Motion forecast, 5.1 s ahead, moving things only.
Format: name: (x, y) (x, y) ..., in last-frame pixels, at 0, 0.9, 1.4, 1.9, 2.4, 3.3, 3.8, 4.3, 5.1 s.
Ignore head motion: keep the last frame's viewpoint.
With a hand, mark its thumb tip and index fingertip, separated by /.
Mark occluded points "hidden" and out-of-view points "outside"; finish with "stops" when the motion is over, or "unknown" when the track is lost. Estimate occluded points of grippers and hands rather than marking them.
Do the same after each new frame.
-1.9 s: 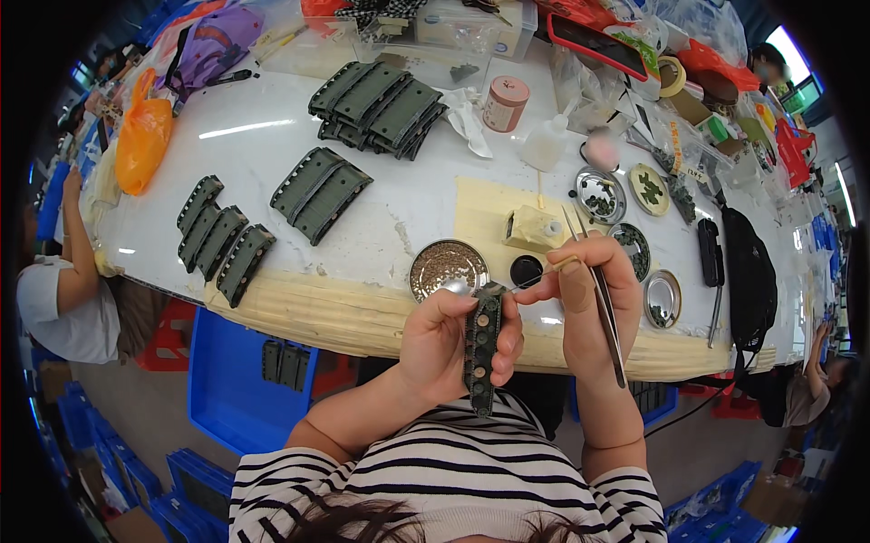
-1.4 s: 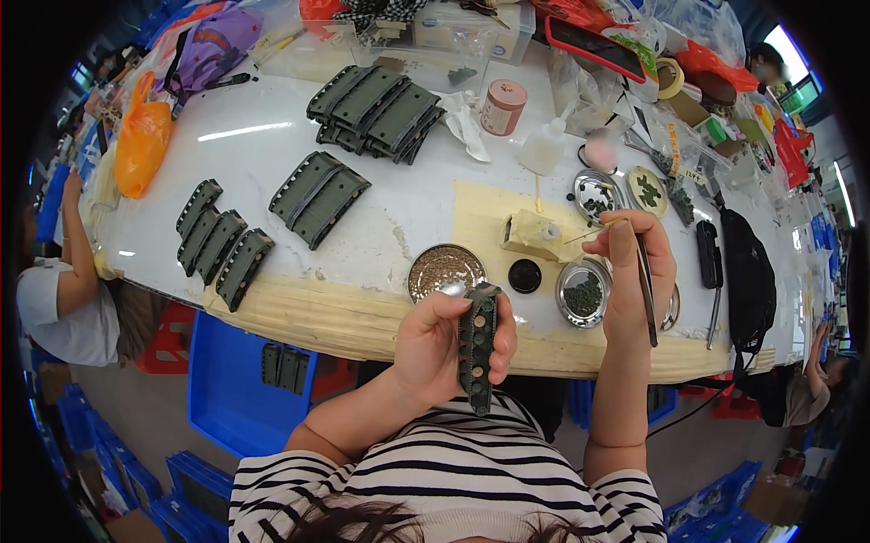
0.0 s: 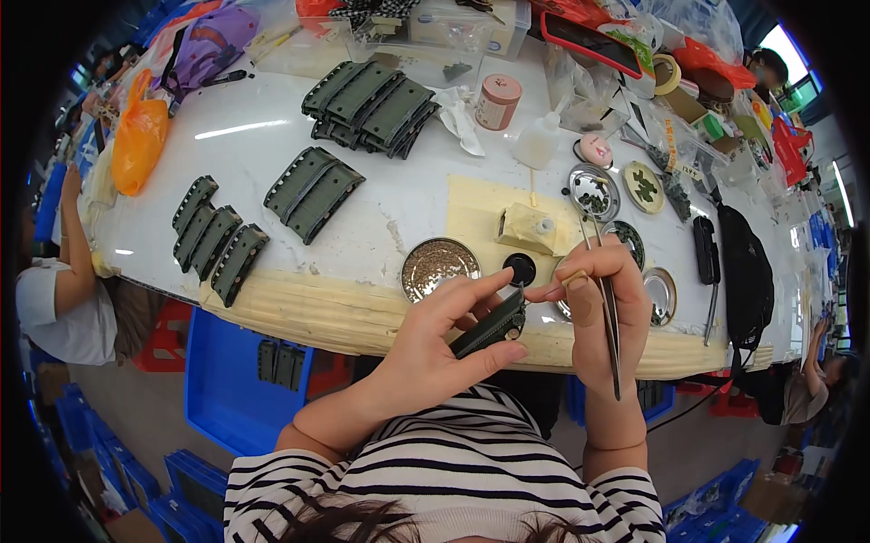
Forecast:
green model tank hull: (489, 327) (510, 327) (504, 332) (382, 236) (363, 232) (405, 280) (451, 313) (463, 328) (450, 320)
metal tweezers: (608, 312) (594, 264) (592, 261) (562, 196) (458, 169) (568, 366) (524, 367) (559, 366) (718, 312)
thin glue applicator needle: (561, 281) (559, 221) (555, 212) hidden hidden (557, 214) stops
crumpled white tissue: (458, 118) (458, 118) (458, 118) (458, 118) (452, 100) (465, 328) (460, 344) (494, 340) (706, 294)
left hand: (515, 357)/(511, 273) (484, 334)/(520, 304) (479, 343)/(516, 306) (373, 271)/(378, 192) (376, 259)/(350, 190) (433, 341)/(406, 236) (462, 363)/(470, 276) (459, 386)/(483, 291) (422, 347)/(474, 278)
right hand: (575, 274)/(564, 274) (573, 215)/(581, 210) (567, 222)/(577, 204) (513, 169)/(530, 153) (466, 145)/(455, 136) (478, 341)/(521, 348) (486, 384)/(495, 381) (514, 385)/(529, 381) (717, 288)/(721, 290)

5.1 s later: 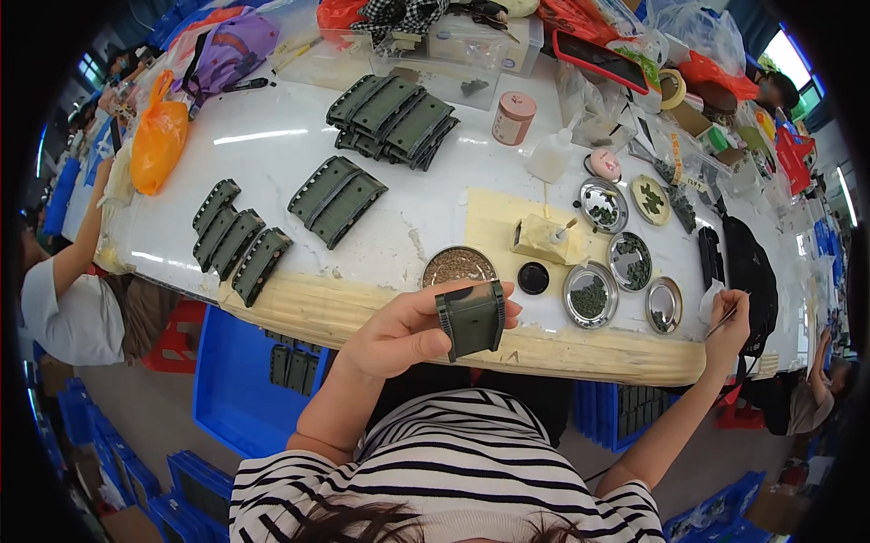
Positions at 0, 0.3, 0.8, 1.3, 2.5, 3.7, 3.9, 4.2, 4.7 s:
green model tank hull: (472, 320) (472, 315) (466, 316) (462, 314) (486, 333) (493, 329) (498, 330) stops
metal tweezers: (723, 319) (718, 319) (747, 350) (727, 330) (721, 280) (728, 315) (739, 336) (737, 397) (626, 378)
crumpled white tissue: (711, 301) (709, 301) (729, 332) (708, 324) (700, 299) stops
black oblong case: (710, 254) (710, 254) (710, 254) (710, 254) (711, 244) (712, 212) stops
left hand: (445, 345)/(493, 282) (440, 328)/(494, 288) (429, 324)/(488, 285) (421, 320)/(483, 282) (457, 315)/(511, 305) (472, 328)/(512, 305) (474, 333)/(518, 308) (474, 330)/(519, 306) (478, 323)/(523, 303)
right hand: (722, 296)/(726, 298) (714, 300)/(720, 303) (741, 325)/(747, 330) (722, 313)/(725, 320) (722, 265)/(726, 269) (726, 281)/(731, 289) (747, 285)/(741, 297) (768, 355)/(742, 338) (587, 410)/(598, 369)

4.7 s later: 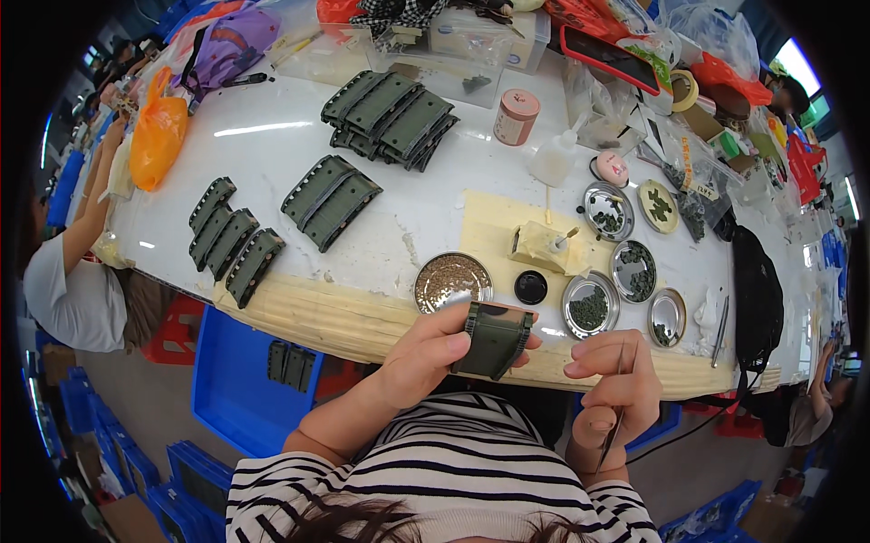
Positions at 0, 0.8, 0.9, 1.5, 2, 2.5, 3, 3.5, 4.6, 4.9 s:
green model tank hull: (492, 341) (351, 267) (339, 276) (272, 290) (263, 262) stops
green model tank hull: (341, 210) (341, 210) (341, 210) (341, 210) (341, 210) (351, 213) (456, 344) (467, 322) (425, 301) (404, 288)
metal tweezers: (618, 405) (624, 404) (620, 407) (616, 401) (616, 403) (620, 402) (548, 384) (576, 409) (702, 187) (635, 69)
left hand: (466, 339)/(517, 315) (350, 254)/(347, 226) (361, 293)/(336, 241) (288, 309)/(250, 278) (272, 281)/(240, 260) (358, 242)/(339, 228) (445, 370)/(418, 343) (456, 317)/(484, 286) (389, 292)/(414, 280) (358, 282)/(388, 273)
right hand: (574, 438)/(590, 391) (598, 457)/(606, 385) (591, 454)/(603, 385) (581, 441)/(597, 382) (575, 434)/(597, 384) (582, 434)/(603, 386) (478, 393)/(536, 368) (520, 418)/(569, 373) (665, 150)/(664, 153) (613, 82)/(628, 59)

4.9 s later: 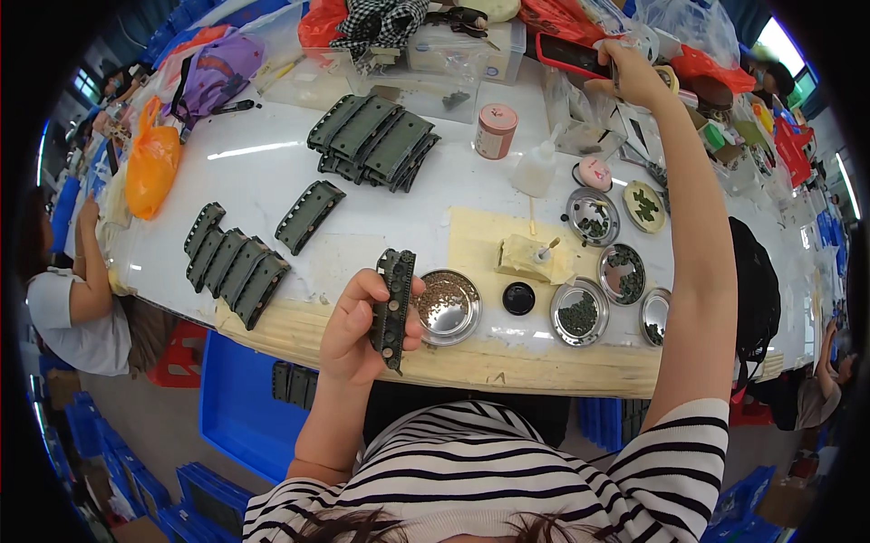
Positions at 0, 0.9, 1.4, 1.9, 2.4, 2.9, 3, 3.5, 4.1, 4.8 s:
green model tank hull: (393, 308) (401, 303) (413, 310) (487, 352) (486, 355) (490, 353) stops
metal tweezers: (614, 71) (607, 67) (748, 234) (687, 362) (677, 320) (673, 285) (676, 285) (693, 321) (647, 315) (658, 341)
left hand: (349, 305)/(377, 294) (364, 296)/(389, 287) (379, 315)/(397, 313) (478, 370)/(489, 372) (477, 367)/(488, 372) (481, 364)/(492, 370) (479, 363)/(491, 369) (487, 364)/(498, 369) (479, 364)/(491, 369) (497, 348)/(508, 361)
right hand: (594, 86)/(607, 61) (583, 82)/(597, 54) (722, 196)/(730, 205) (702, 356)/(667, 317) (639, 303)/(641, 287) (648, 275)/(644, 278) (653, 277)/(648, 280) (669, 313)/(660, 314) (613, 311)/(612, 309) (606, 334)/(604, 320)

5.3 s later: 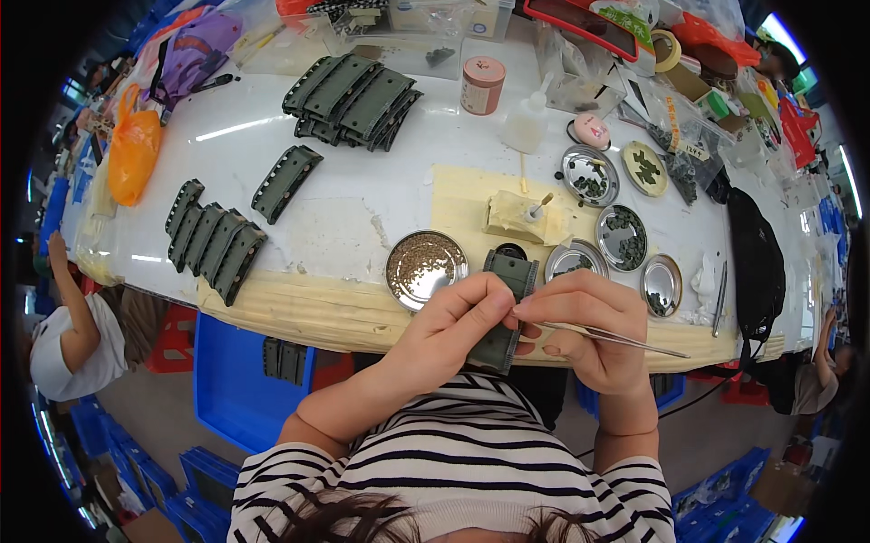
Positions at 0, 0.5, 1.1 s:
metal tweezers: (605, 337) (577, 363) (572, 364)
left hand: (498, 289)/(512, 319) (483, 284)/(515, 306) (479, 286)/(511, 309)
right hand: (533, 355)/(531, 308) (515, 358)/(524, 315) (511, 358)/(520, 318)

